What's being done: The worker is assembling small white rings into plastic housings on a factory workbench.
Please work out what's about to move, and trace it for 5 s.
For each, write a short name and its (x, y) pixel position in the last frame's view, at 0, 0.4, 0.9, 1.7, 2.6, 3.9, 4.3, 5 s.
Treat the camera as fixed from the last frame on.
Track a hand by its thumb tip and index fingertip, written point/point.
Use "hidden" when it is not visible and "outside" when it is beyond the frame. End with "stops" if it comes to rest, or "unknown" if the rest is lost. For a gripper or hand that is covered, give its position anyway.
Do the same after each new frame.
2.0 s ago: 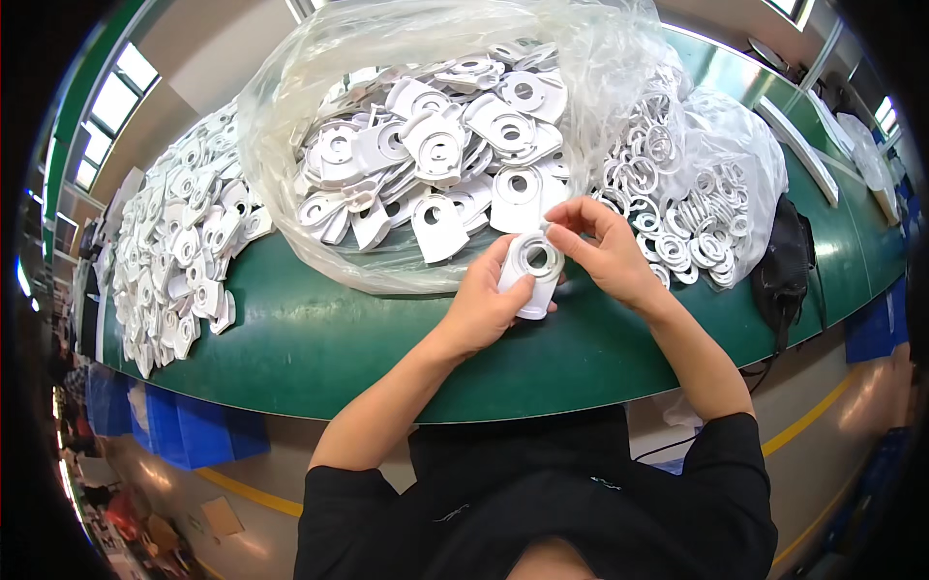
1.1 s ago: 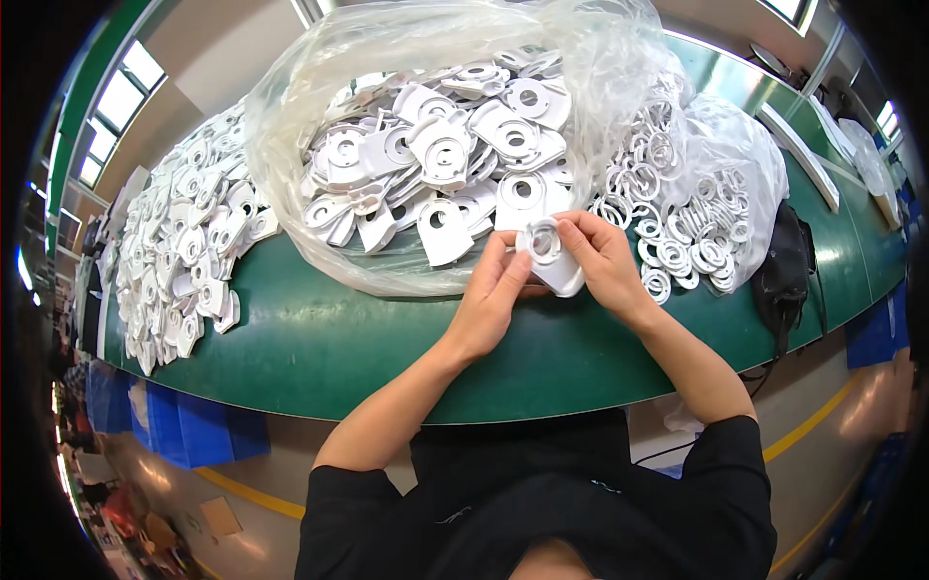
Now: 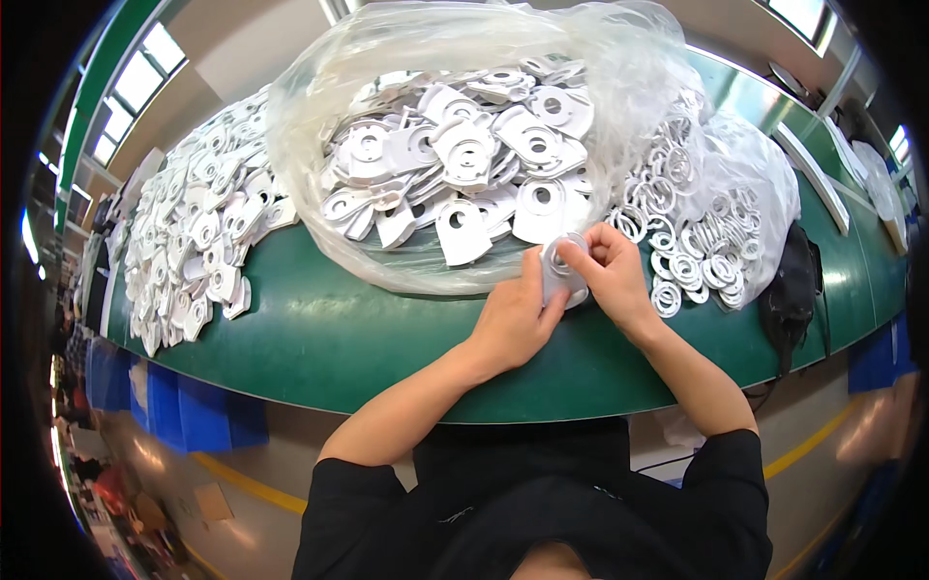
white plastic housing: (366, 148) (366, 148) (366, 148) (371, 138) (568, 289) (560, 276) (557, 269) (567, 293)
flat white ring: hidden hidden hidden (684, 270) (678, 269) (561, 259) (559, 251) (576, 277)
white split ring: hidden hidden hidden hidden hidden (665, 232) (568, 244) (576, 274)
left hand: (563, 291)/(544, 256) (563, 292)/(543, 266) (198, 134)/(219, 133) (396, 161)/(399, 119) (557, 253)/(586, 265) (563, 267)/(572, 250) (566, 280)/(565, 240) (572, 293)/(577, 262)
right hand: (564, 251)/(575, 252) (585, 248)/(585, 256) (578, 244)/(572, 255) (685, 226)/(694, 219) (672, 274)/(679, 250) (674, 209)/(674, 223) (590, 240)/(587, 249) (580, 255)/(576, 252)

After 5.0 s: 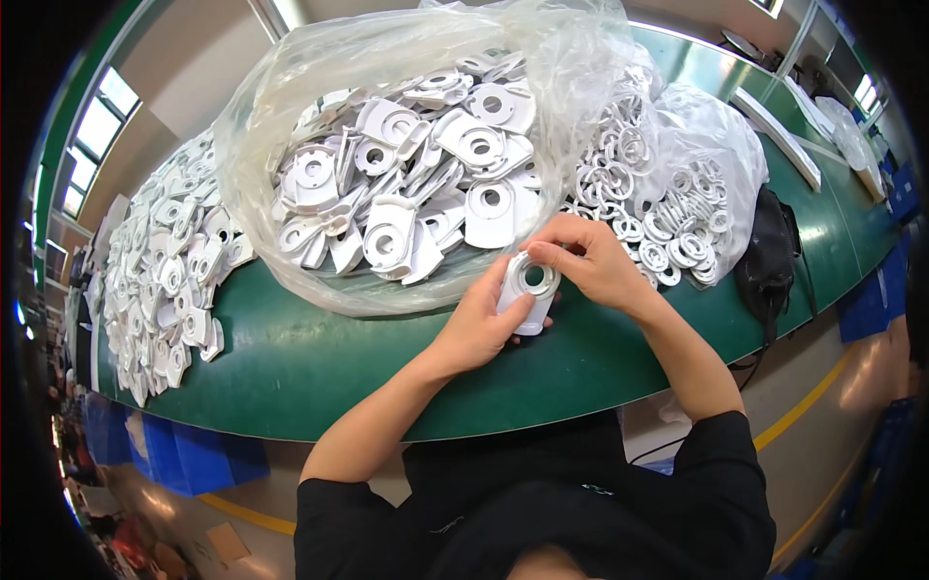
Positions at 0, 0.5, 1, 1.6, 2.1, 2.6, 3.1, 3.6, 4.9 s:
white plastic housing: (528, 293) (524, 308) (540, 281) (534, 293) (538, 272) (363, 223) hidden hidden hidden
white plastic housing: (314, 177) (314, 177) (314, 177) (314, 177) (314, 177) (314, 177) (314, 177) (310, 170) (508, 287)
white split ring: (534, 273) (531, 287) (528, 279) (521, 286) (533, 261) hidden hidden hidden hidden
left hand: (532, 293)/(534, 259) (515, 274)/(509, 290) (510, 260)/(520, 285) (508, 264)/(497, 279) (540, 285)/(511, 246) (361, 221)/(354, 209) (177, 225)/(163, 220) (342, 195)/(310, 167) (504, 261)/(521, 259)
right hand: (535, 252)/(531, 250) (531, 259)/(532, 260) (539, 247)/(531, 254) (530, 263)/(535, 265) (534, 243)/(537, 248) (543, 256)/(531, 248) (535, 262)/(525, 255) (619, 211)/(623, 198) (584, 211)/(609, 222)

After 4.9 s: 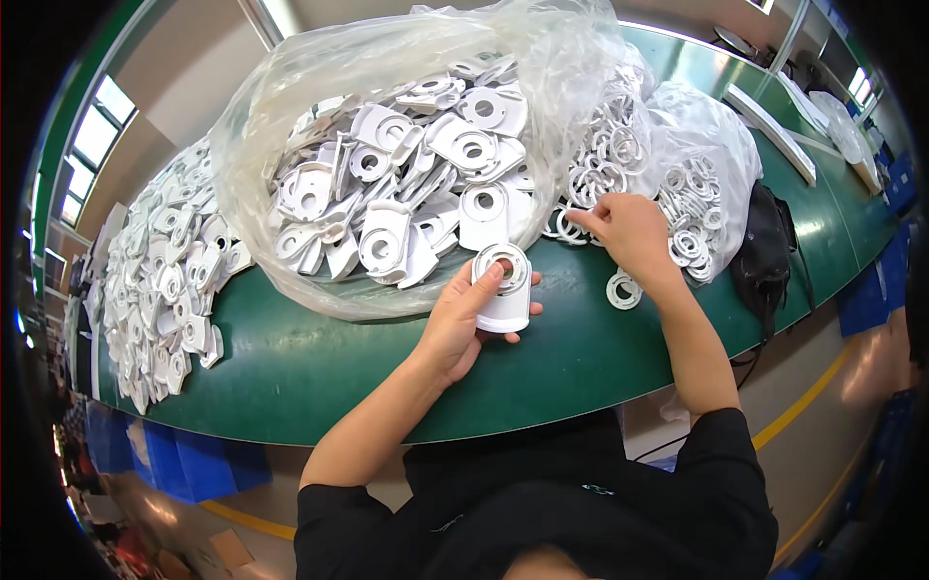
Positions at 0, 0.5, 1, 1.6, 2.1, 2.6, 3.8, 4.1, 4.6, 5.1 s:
white plastic housing: (502, 289) (510, 284) (504, 279) (504, 286) (521, 313) (520, 264) (516, 277) (488, 276) hidden hidden
flat white ring: (501, 270) (511, 265) (507, 261) (508, 267) (528, 296) (510, 249) (513, 261) (496, 256) hidden hidden
white split ring: (575, 222) (582, 221) (507, 259) (511, 260) (528, 295) (510, 246) (513, 260) (495, 254) hidden hidden
left hand: (497, 263)/(515, 261) (515, 297)/(517, 258) (494, 291)/(515, 252) (508, 282)/(514, 252) (512, 285)/(509, 291) (492, 261)/(504, 251) (527, 300)/(501, 253) (484, 279)/(469, 256) (174, 189)/(164, 198) (310, 219)/(311, 201)
right hand: (577, 212)/(602, 222) (586, 215)/(585, 207) (555, 264)/(534, 258) (541, 268)/(522, 254) (523, 271)/(524, 269) (531, 234)/(518, 235) (514, 273)/(519, 256) (536, 256)/(524, 249) (535, 257)/(526, 251) (623, 220)/(628, 210)

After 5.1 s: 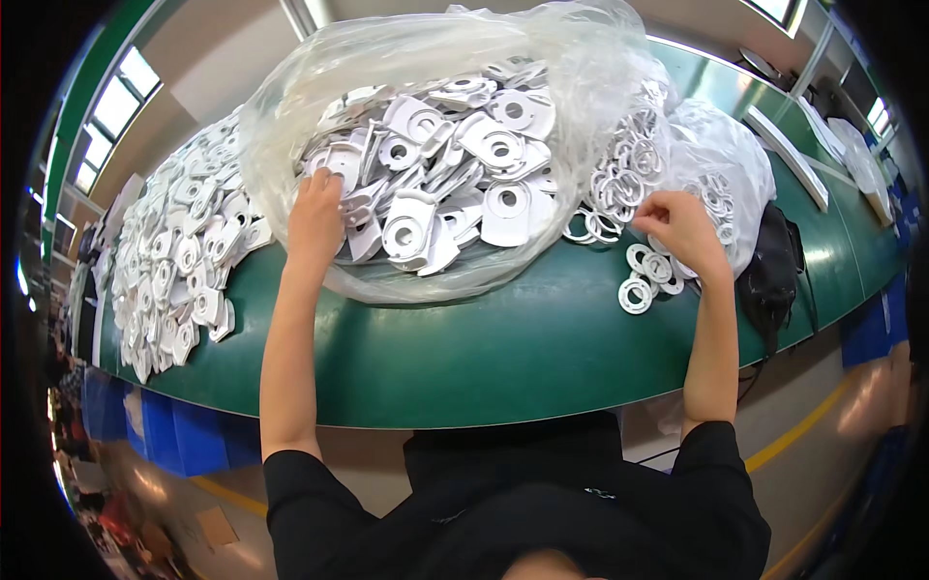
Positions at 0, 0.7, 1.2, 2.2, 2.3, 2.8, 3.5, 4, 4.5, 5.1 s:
white plastic housing: (340, 168) (515, 265) (517, 274) (525, 274) (526, 274) (533, 281) (538, 315) (546, 268) (542, 298) (549, 264)
flat white ring: hidden (599, 210) (515, 259) (527, 257) (528, 257) (535, 263) (544, 299) (535, 257) (530, 292) (548, 250)
white split ring: hidden hidden hidden (587, 211) (572, 226) (537, 260) (544, 297) (535, 254) (529, 291) (547, 249)
left hand: (332, 204)/(336, 186) (470, 215)/(514, 247) (514, 257)/(529, 250) (531, 289)/(530, 248) (532, 290)/(531, 247) (535, 285)/(540, 250) (534, 281)/(525, 288) (522, 263)/(530, 258) (516, 265)/(509, 284) (540, 292)/(517, 269)
right hand: (638, 228)/(643, 220) (611, 201)/(615, 201) (568, 245)/(575, 238) (601, 199)/(585, 198) (584, 211)/(570, 209) (548, 246)/(545, 243) (543, 276)/(546, 273) (555, 232)/(545, 239) (539, 271)/(538, 271) (541, 256)/(553, 248)

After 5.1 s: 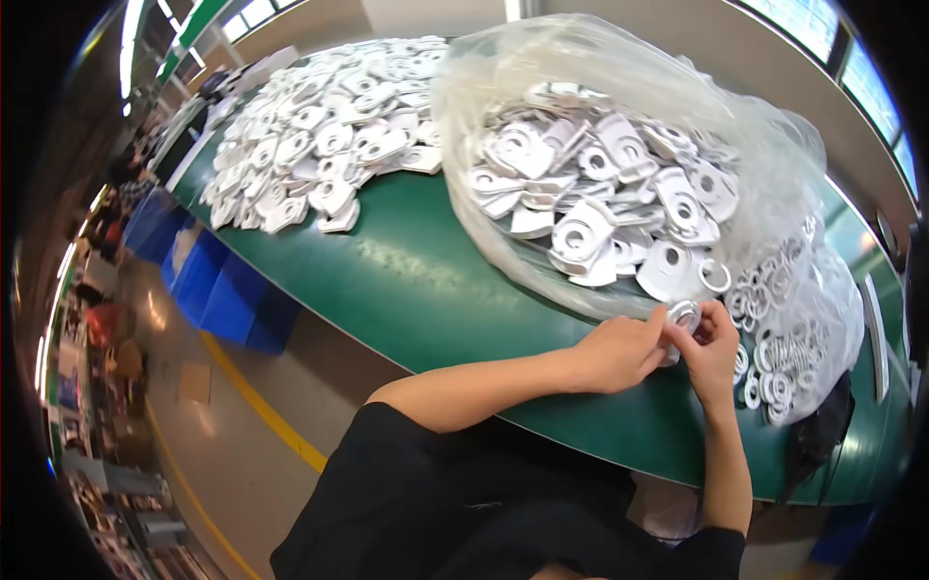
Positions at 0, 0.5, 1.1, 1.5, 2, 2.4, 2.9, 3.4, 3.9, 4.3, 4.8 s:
white plastic housing: (678, 329) (466, 91) hidden hidden hidden hidden hidden hidden hidden hidden hidden
white plastic housing: (579, 235) (579, 235) (579, 235) (582, 228) (657, 286) (636, 318) (653, 338) (654, 326) (653, 327) (660, 344) (647, 371)
flat white ring: (718, 382) (718, 382) (718, 382) (718, 382) (702, 366) (703, 337) (661, 324) (661, 312) (662, 315) (670, 334) (658, 361)
white split ring: (714, 274) (714, 274) (714, 274) (714, 274) (714, 274) (714, 274) (715, 274) (667, 307) (665, 312) (670, 332) (658, 360)
left hand: (659, 350)/(648, 319) (453, 96)/(459, 118) (520, 159)/(511, 128) (572, 243)/(586, 188) (665, 290)/(662, 276) (650, 294)/(649, 305) (660, 319)/(666, 322) (654, 337)/(665, 307) (652, 327)/(664, 308) (658, 346)/(671, 318) (655, 337)/(639, 341)
right hand: (676, 320)/(687, 318) (686, 317)/(678, 314) (697, 325)/(696, 317) (728, 361)/(735, 345) (712, 371)/(719, 359) (705, 345)/(710, 339) (715, 303)/(720, 285) (696, 326)/(695, 311) (683, 347)/(674, 333) (686, 323)/(685, 307) (667, 340)/(669, 338)

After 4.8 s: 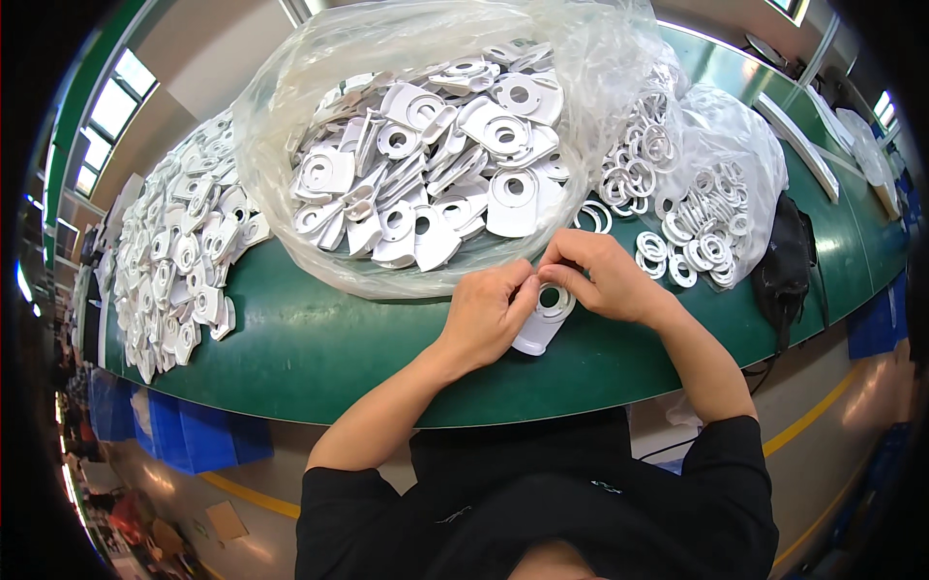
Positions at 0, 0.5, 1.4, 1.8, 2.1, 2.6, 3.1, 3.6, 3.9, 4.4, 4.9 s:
white plastic housing: (543, 315) (552, 269) (548, 272) (540, 281) (535, 306) (185, 196) hidden hidden hidden hidden hidden
white plastic housing: (327, 171) (327, 171) (327, 171) (327, 171) (327, 171) (327, 171) (324, 166) (504, 263) (550, 283) (513, 265) (524, 261)
flat white ring: (550, 299) (542, 268) (542, 259) (537, 265) (538, 288) hidden hidden hidden hidden hidden hidden
white split ring: (550, 297) (542, 266) (543, 257) (537, 264) (538, 286) hidden hidden hidden hidden hidden hidden
flat white ring: hidden hidden hidden hidden hidden hidden (649, 246) (642, 233) (557, 261) (505, 244) (520, 244)
left hand: (535, 276)/(524, 287) (521, 253)/(537, 259) (552, 285)/(533, 255) (546, 292)/(531, 264) (532, 304)/(527, 283) (245, 155)/(226, 156) (322, 170)/(303, 168) (471, 221)/(491, 218) (507, 241)/(544, 245) (509, 243)/(520, 230) (530, 257)/(532, 233)
right hand: (549, 273)/(553, 269) (555, 240)/(544, 238) (545, 243)/(553, 246) (553, 270)/(543, 240) (555, 262)/(555, 262) (569, 231)/(569, 230) (640, 203)/(641, 191) (641, 239)/(642, 223) (562, 254)/(562, 238) (594, 241)/(593, 226) (598, 205)/(589, 205)

